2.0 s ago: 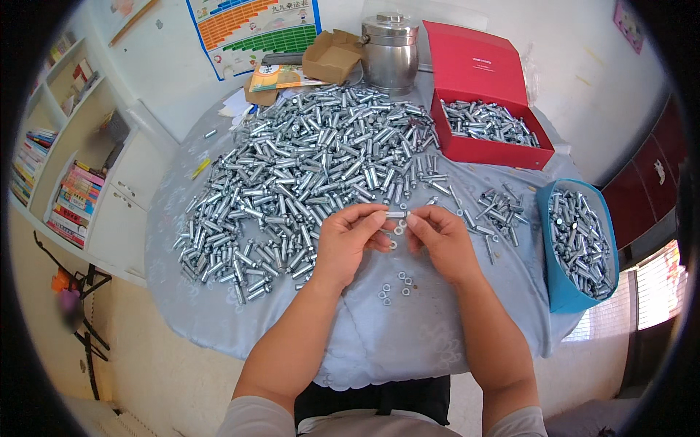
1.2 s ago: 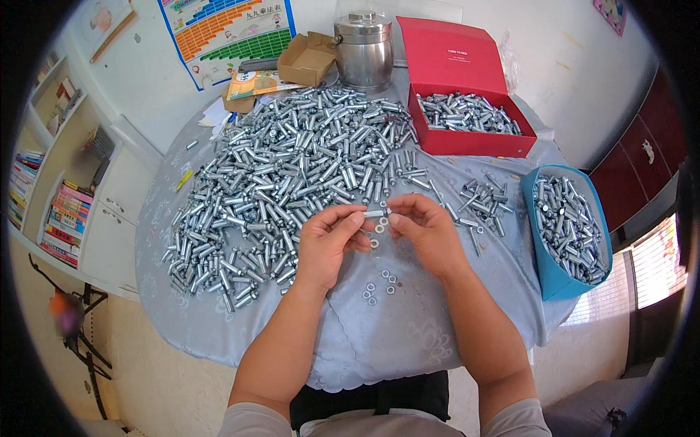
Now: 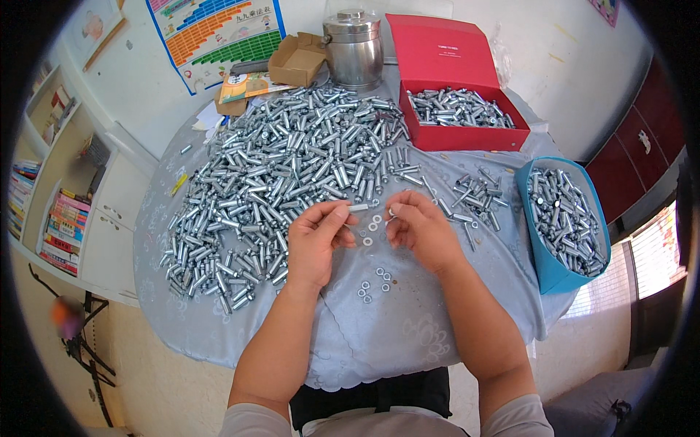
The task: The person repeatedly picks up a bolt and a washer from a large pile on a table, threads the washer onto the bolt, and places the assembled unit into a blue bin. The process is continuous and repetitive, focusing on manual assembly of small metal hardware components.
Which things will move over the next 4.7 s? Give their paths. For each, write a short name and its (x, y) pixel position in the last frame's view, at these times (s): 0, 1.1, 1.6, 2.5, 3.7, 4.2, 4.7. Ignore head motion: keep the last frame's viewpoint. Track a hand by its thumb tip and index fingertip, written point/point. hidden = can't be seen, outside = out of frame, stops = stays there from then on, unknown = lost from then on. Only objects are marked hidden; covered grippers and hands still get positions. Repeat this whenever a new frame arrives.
silver sleeve anchor bolt: (357, 208) (376, 212) hidden hidden hidden hidden hidden
left hand: (343, 210)/(349, 204) (362, 223)/(363, 206) (282, 225)/(279, 208) (355, 226)/(358, 212) (345, 210)/(350, 213) stops
right hand: (390, 207)/(388, 206) (395, 206)/(391, 208) (488, 178)/(496, 170) (383, 207)/(382, 234) (375, 222)/(375, 218) (379, 220)/(378, 213) (382, 216)/(379, 209)

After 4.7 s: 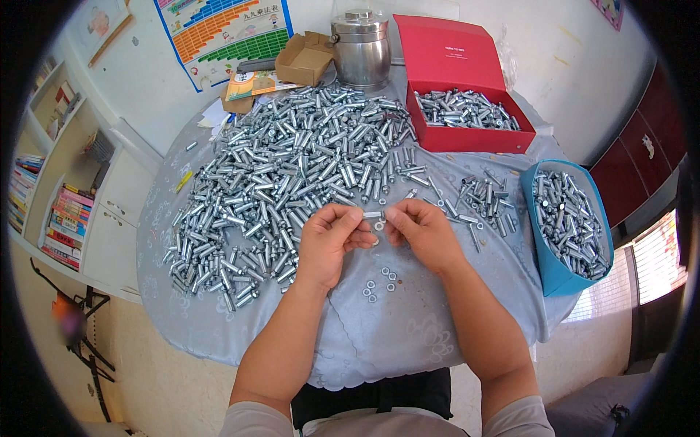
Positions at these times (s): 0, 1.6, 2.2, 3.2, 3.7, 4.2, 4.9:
left hand: (353, 211)/(358, 214) (365, 217)/(368, 208) (363, 217)/(367, 209) (307, 215)/(301, 201) (310, 217)/(304, 207) (300, 228)/(306, 215) (330, 205)/(327, 196)
right hand: (388, 215)/(385, 208) (391, 213)/(388, 215) (402, 205)/(397, 210) (459, 182)/(464, 172) (450, 184)/(454, 176) (448, 185)/(450, 177) (426, 187)/(420, 190)

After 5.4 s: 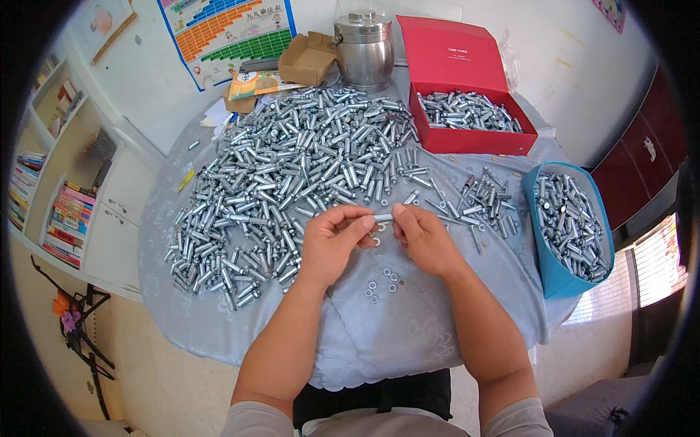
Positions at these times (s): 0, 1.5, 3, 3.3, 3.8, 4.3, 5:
silver sleeve anchor bolt: (382, 217) (375, 217) (380, 217) (374, 212) (375, 209) (482, 170) hidden
left hand: (368, 220)/(372, 213) (358, 211)/(361, 216) (366, 217)/(369, 209) (362, 216)/(364, 210) (357, 214)/(360, 208) (307, 209)/(304, 193) (345, 223)/(343, 213)
right hand: (397, 208)/(397, 234) (391, 217)/(388, 214) (394, 211)/(390, 217) (398, 207)/(395, 211) (402, 207)/(396, 212) (487, 179)/(485, 172) (468, 183)/(472, 171)

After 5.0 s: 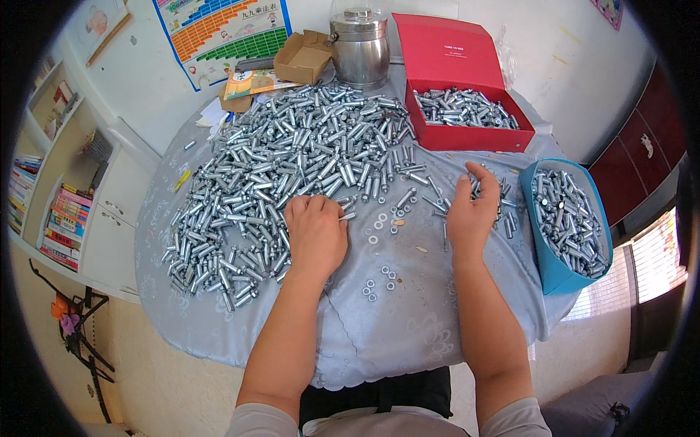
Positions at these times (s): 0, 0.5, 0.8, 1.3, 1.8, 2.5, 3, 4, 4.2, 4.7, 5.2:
silver sleeve anchor bolt: (346, 217) (344, 200) (370, 206) (373, 212) (373, 209) (374, 211) (372, 209) (379, 207) (362, 199) (315, 209) hidden
left hand: (343, 222)/(340, 211) (343, 201)/(344, 182) (360, 212)/(361, 198) (356, 208)/(364, 208) (354, 206)/(361, 206) (355, 205)/(362, 207) (354, 205)/(360, 208) (360, 212)/(361, 205) (353, 209)/(354, 204) (325, 207)/(321, 193) (340, 222)/(342, 205)
right hand: (465, 180)/(470, 168) (415, 192)/(409, 199) (390, 205)/(382, 231) (388, 214)/(387, 220) (387, 216)/(384, 211) (390, 213)/(385, 207) (388, 216)/(386, 213) (401, 203)/(395, 206) (414, 197)/(405, 201) (472, 173)/(471, 172) (473, 177)/(477, 169)

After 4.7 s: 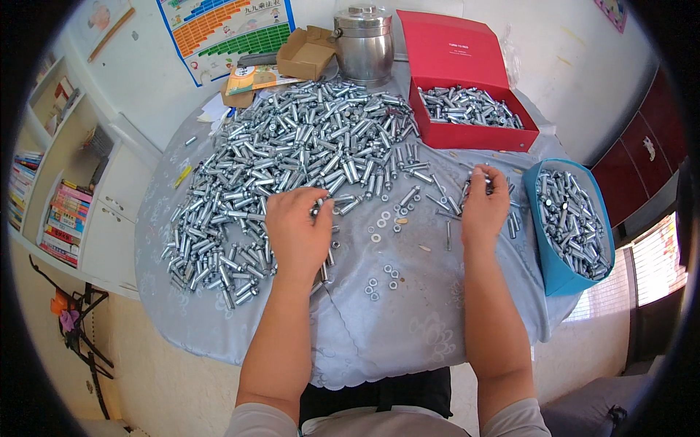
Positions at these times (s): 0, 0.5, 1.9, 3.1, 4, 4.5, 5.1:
silver sleeve anchor bolt: (350, 205) (355, 209) (376, 206) (378, 209) (380, 211) (377, 214) (382, 214)
left hand: (327, 204)/(323, 190) (342, 220)/(345, 202) (360, 205)/(364, 207) (362, 207)/(366, 206) (361, 211)/(367, 209) stops
right hand: (476, 172)/(474, 171) (476, 176)/(481, 168) (393, 210)/(390, 203) (394, 209)/(392, 205) (397, 215)/(394, 208) (402, 213)/(399, 207) (415, 205)/(409, 206)

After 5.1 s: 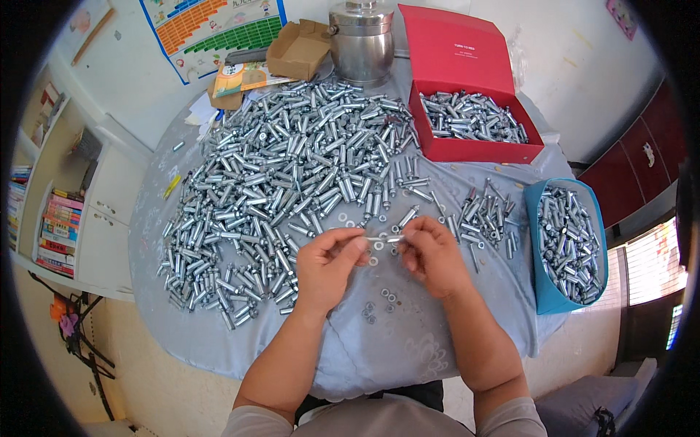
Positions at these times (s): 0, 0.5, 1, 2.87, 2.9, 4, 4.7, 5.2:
silver sleeve anchor bolt: (381, 238) (494, 196) hidden hidden hidden hidden hidden hidden
silver sleeve anchor bolt: hidden (381, 233) (380, 238) (379, 237) (379, 237) (378, 238) (371, 243) (370, 241)
left hand: (359, 242)/(361, 232) (367, 243)/(367, 236) (369, 249)/(363, 231) (365, 241)/(370, 234) (365, 242)/(370, 233) (367, 245)/(371, 232) (353, 231)/(357, 255) (352, 229)/(356, 255)
right hand: (414, 228)/(408, 229) (499, 203)/(501, 191) (409, 237)/(405, 225) (394, 240)/(390, 231) (394, 240)/(390, 232) (396, 237)/(392, 236) (392, 252)/(392, 231) (387, 251)/(386, 238)

